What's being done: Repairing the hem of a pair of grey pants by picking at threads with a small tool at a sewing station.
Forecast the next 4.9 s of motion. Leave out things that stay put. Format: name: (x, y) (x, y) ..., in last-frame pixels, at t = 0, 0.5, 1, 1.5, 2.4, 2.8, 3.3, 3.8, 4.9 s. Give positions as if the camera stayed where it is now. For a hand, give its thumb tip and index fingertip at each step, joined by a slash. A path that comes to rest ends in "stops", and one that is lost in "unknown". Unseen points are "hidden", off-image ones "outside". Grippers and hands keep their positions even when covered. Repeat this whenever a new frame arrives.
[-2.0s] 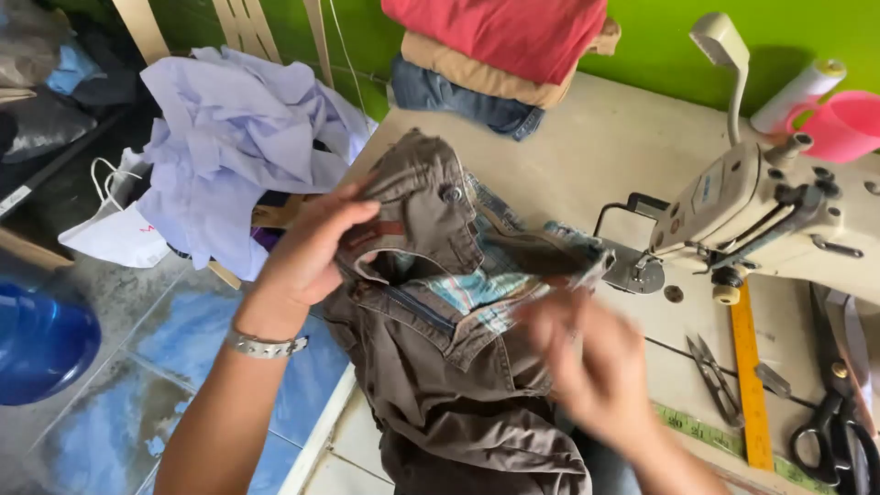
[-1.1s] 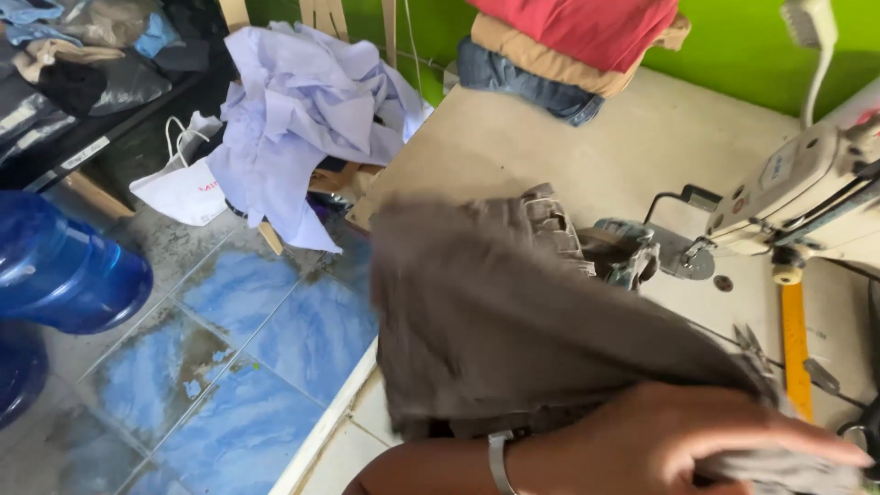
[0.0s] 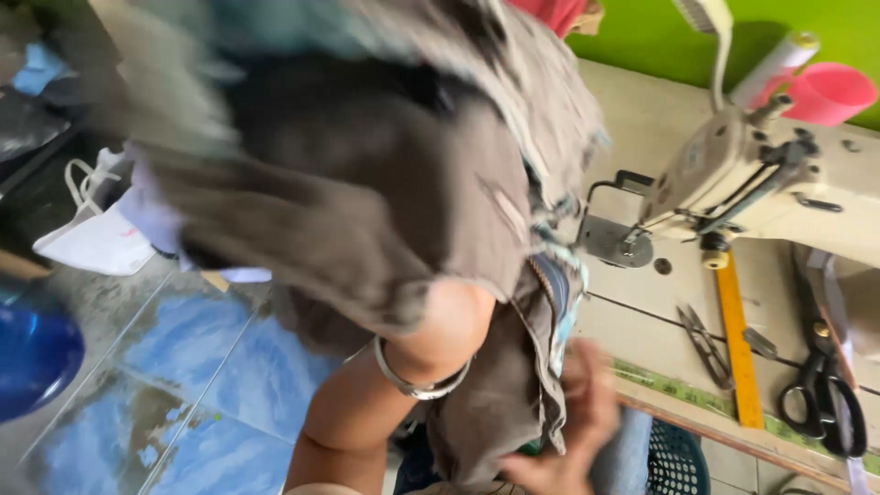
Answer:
grey cargo pants: (399, 206) (478, 158) (457, 178) (456, 179) (491, 184) (485, 197) (527, 170) (536, 166) (539, 161)
left hand: (450, 143)/(284, 161) outside (348, 245)/(314, 216) (362, 215)/(344, 171) (398, 326)/(425, 294) (439, 369)/(455, 357) (583, 303)/(610, 295) (616, 308)/(640, 284) (658, 308)/(666, 302)
right hand: (503, 457)/(592, 370) (603, 41)/(651, 15) (529, 329)/(517, 320) (429, 374)/(446, 326) (564, 345)/(552, 343) (533, 380)/(525, 370) (595, 340)/(598, 341) (676, 315)/(668, 313) (668, 329)/(676, 308)

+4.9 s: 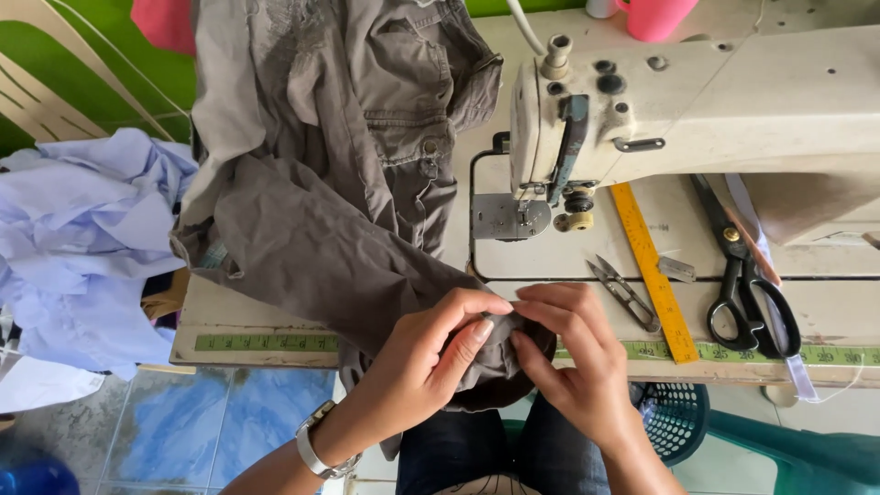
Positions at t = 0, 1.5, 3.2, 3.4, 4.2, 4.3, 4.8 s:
grey cargo pants: (337, 193) (341, 201) (351, 213) stops
small metal razor blade: (677, 269) (677, 269) (586, 331) (565, 344) stops
left hand: (486, 329)/(505, 309) (474, 310)/(471, 328) (524, 334)/(517, 346) (523, 341)/(517, 354) (523, 349)/(517, 359) stops
right hand: (520, 334)/(520, 309) (502, 351)/(508, 348) (580, 333)/(575, 341) (561, 337)/(556, 343) (549, 333)/(547, 338) (551, 334)/(550, 339) (556, 337)/(554, 342)

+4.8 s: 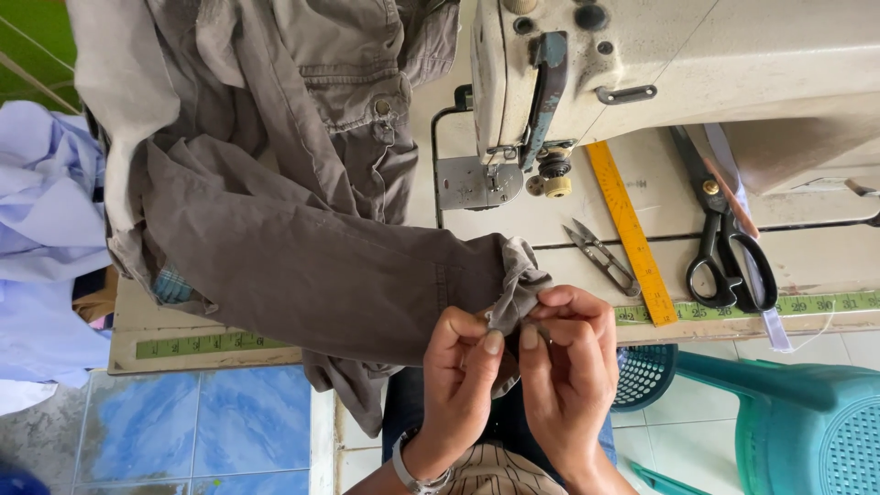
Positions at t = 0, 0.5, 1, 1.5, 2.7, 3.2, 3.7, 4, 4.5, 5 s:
left hand: (496, 338)/(486, 351) (496, 341)/(489, 354) (491, 336)/(482, 350) (487, 315)/(481, 324) (488, 333)/(485, 345) (493, 336)/(487, 351) (490, 333)/(488, 348) stops
right hand: (534, 326)/(533, 331) (522, 324)/(525, 328) (527, 327)/(531, 334) (541, 337)/(532, 334) (510, 324)/(509, 328) (520, 333)/(523, 337) (521, 334)/(525, 341) (519, 331)/(523, 341) (527, 333)/(532, 346) (526, 333)/(527, 343)

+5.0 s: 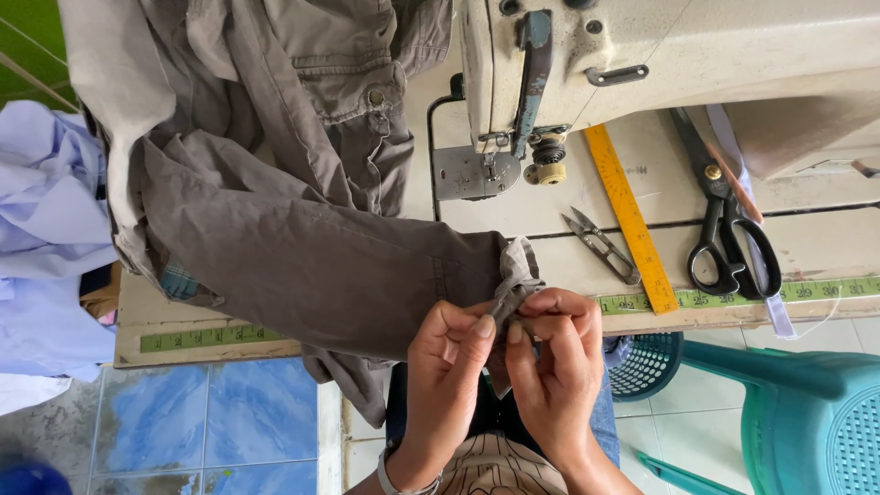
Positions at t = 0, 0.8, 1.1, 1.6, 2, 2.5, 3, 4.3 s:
small metal razor blade: (524, 329) (522, 319) (519, 317) (514, 313) (519, 306) (547, 339) (522, 333) (527, 330)
left hand: (482, 321)/(477, 340) (467, 304)/(467, 309) (472, 315)/(469, 321) (460, 301)/(453, 318) (469, 298)/(469, 300) (494, 314)/(477, 331) (489, 325)/(471, 348) (502, 325)/(480, 349)
right hand: (520, 324)/(521, 335) (519, 324)/(523, 333) (513, 317)/(525, 333) (509, 314)/(520, 328) (517, 306)/(527, 322) (550, 343)/(544, 355) (522, 336)/(529, 346) (526, 330)/(530, 337)

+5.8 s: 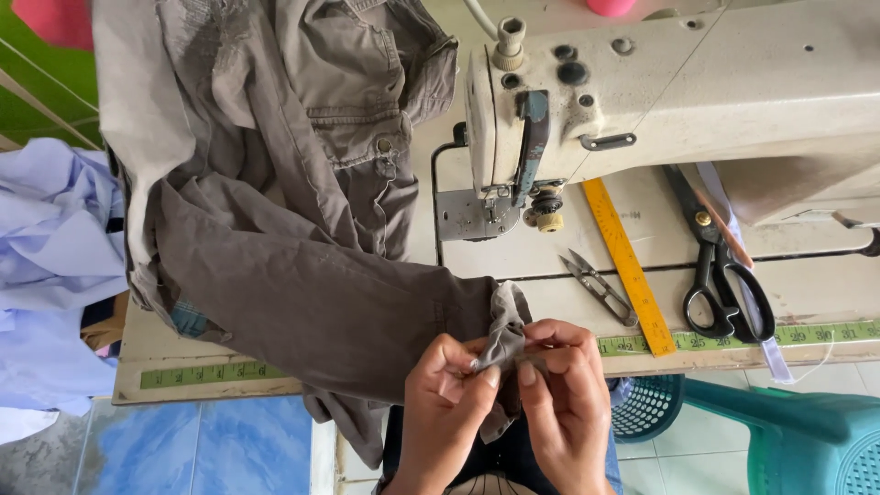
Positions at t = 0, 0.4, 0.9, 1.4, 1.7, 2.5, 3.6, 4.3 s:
grey cargo pants: (296, 231) (296, 232) (293, 231) (279, 242) (271, 247) (286, 241) (300, 230) (295, 232)
small metal razor blade: (532, 363) (524, 367) (556, 346) (606, 271) stops
left hand: (496, 369)/(474, 378) (500, 371)/(478, 384) (484, 357)/(476, 363) (475, 354)/(483, 331) (477, 355)/(480, 353) (478, 351)/(482, 366) (504, 351)/(494, 357) (487, 356)/(479, 373)
right hand: (529, 369)/(530, 377) (523, 371)/(522, 370) (555, 352)/(551, 355) (594, 302)/(590, 293) (494, 366)/(496, 348) (532, 362)/(528, 359) (532, 364)/(521, 353) (509, 355)/(506, 368)

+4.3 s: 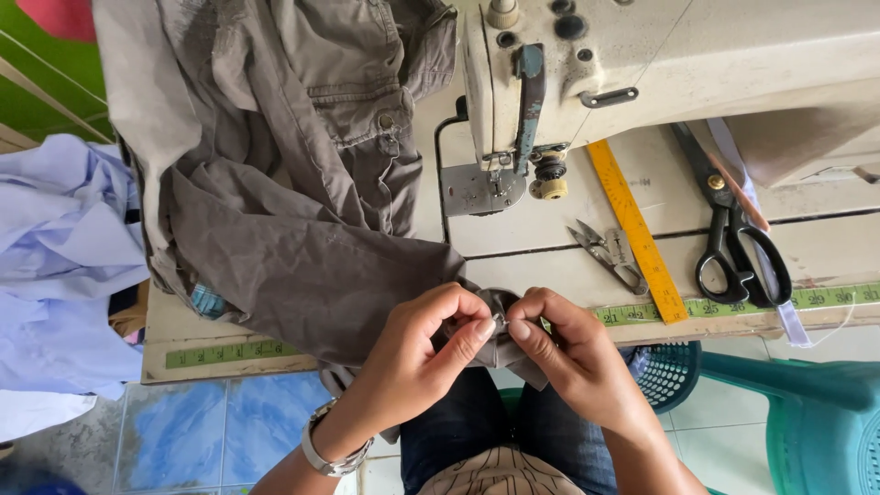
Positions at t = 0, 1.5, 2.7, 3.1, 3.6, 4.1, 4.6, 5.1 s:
left hand: (492, 323)/(485, 340) (485, 323)/(478, 344) (524, 359)/(544, 304) (529, 359)/(549, 303) (526, 355)/(551, 306) (528, 360)/(556, 309) (528, 356)/(554, 311) (540, 353)/(565, 310)
right hand: (515, 324)/(512, 337) (511, 348)/(516, 347) (550, 344)/(545, 338) (553, 342)/(549, 333) (556, 342)/(553, 339) (556, 342)/(553, 339) (562, 338)/(554, 335) (554, 345)/(554, 337)

